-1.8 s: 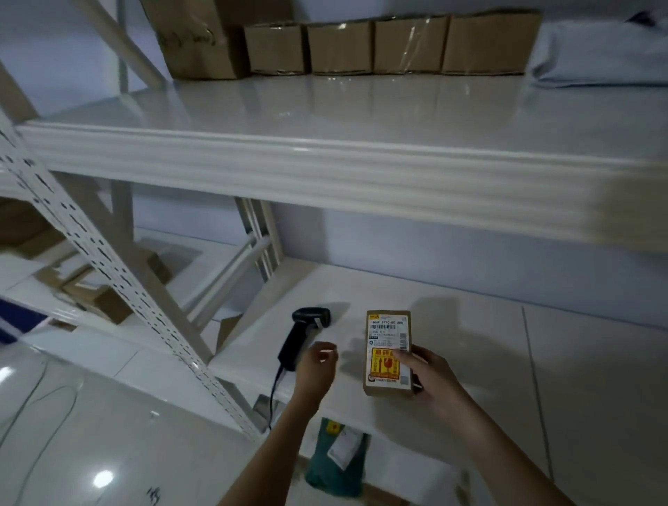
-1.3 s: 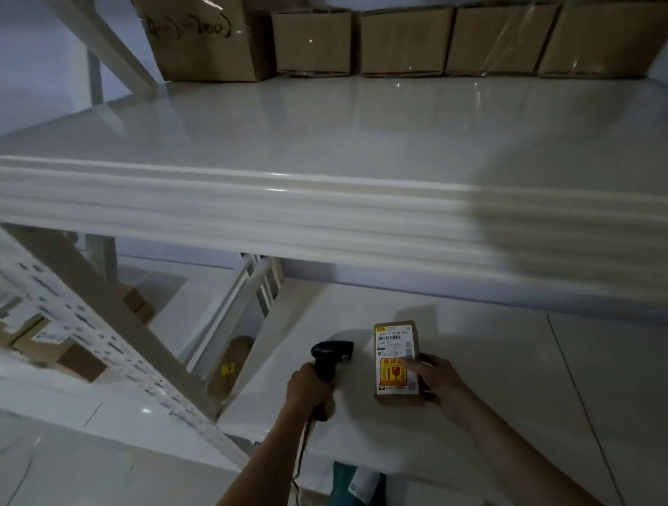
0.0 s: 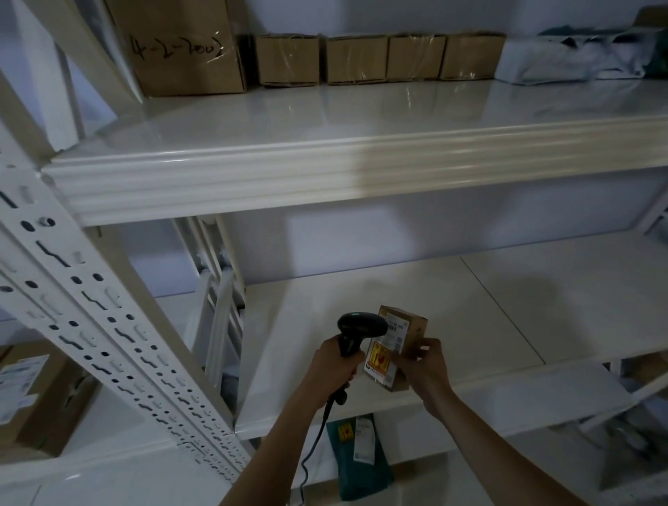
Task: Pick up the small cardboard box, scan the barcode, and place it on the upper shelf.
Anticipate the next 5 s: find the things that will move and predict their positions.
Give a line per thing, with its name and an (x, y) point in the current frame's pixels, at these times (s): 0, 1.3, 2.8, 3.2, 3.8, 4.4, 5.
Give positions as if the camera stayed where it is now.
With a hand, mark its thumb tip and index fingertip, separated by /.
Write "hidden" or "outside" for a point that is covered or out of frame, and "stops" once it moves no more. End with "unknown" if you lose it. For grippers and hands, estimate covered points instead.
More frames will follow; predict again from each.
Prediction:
small cardboard box with yellow and red sticker: (397, 347) (480, 353) outside outside outside outside outside
black handheld barcode scanner: (352, 342) (311, 343) hidden hidden hidden hidden hidden
left hand: (361, 354)/(359, 351) (314, 360)/(288, 357) outside outside outside outside outside
right hand: (391, 354)/(413, 343) (497, 344)/(484, 341) outside outside outside outside outside

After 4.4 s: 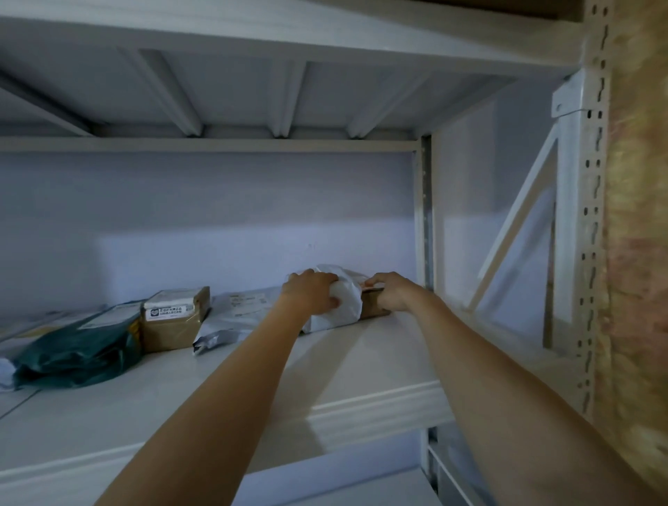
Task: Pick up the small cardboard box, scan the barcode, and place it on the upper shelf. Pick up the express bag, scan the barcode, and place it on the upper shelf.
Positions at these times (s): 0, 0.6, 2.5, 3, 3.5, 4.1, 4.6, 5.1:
left hand: (339, 300)/(337, 276) (334, 297)/(329, 270) outside outside unknown
right hand: (377, 300)/(366, 283) (382, 304)/(374, 272) unknown

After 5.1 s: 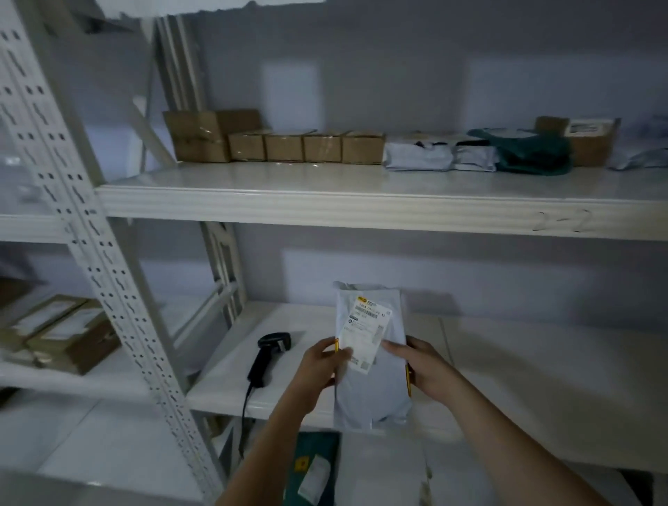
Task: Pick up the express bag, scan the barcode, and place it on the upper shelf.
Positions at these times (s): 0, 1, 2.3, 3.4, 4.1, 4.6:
black handheld barcode scanner: (266, 356) (266, 353) (280, 285) (264, 333) (256, 330) hidden
grey express bag with white label: (371, 357) (320, 325) (319, 325) (334, 339) (406, 379) outside
left hand: (350, 353)/(349, 343) (279, 354)/(270, 360) (289, 302)/(288, 304) (279, 346)/(272, 350) (368, 374)/(391, 344) outside
right hand: (380, 344)/(379, 341) (326, 314)/(332, 320) (324, 318)/(338, 320) (347, 322)/(350, 335) (434, 364)/(426, 377) outside

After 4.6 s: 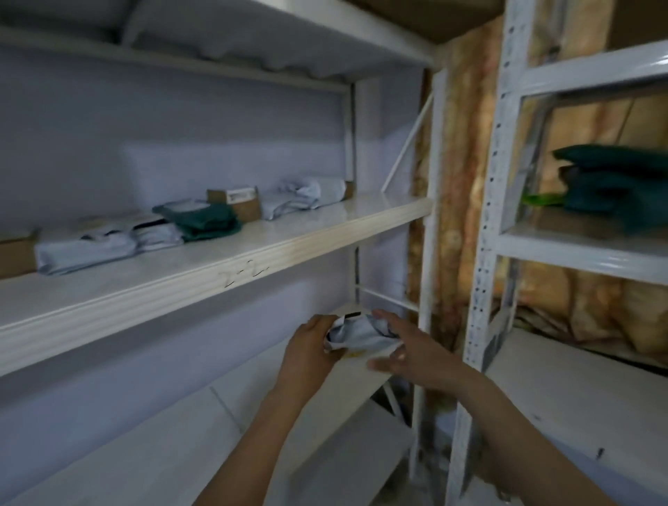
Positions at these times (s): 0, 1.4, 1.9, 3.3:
grey express bag with white label: (360, 334) (406, 170) (385, 168) (357, 181)
left hand: (343, 347)/(341, 321) (391, 180)/(399, 163) (377, 176)/(380, 166) (360, 188)/(357, 184)
right hand: (366, 354)/(370, 312) (411, 178)/(409, 164) (388, 172)/(386, 161) (365, 195)/(357, 184)

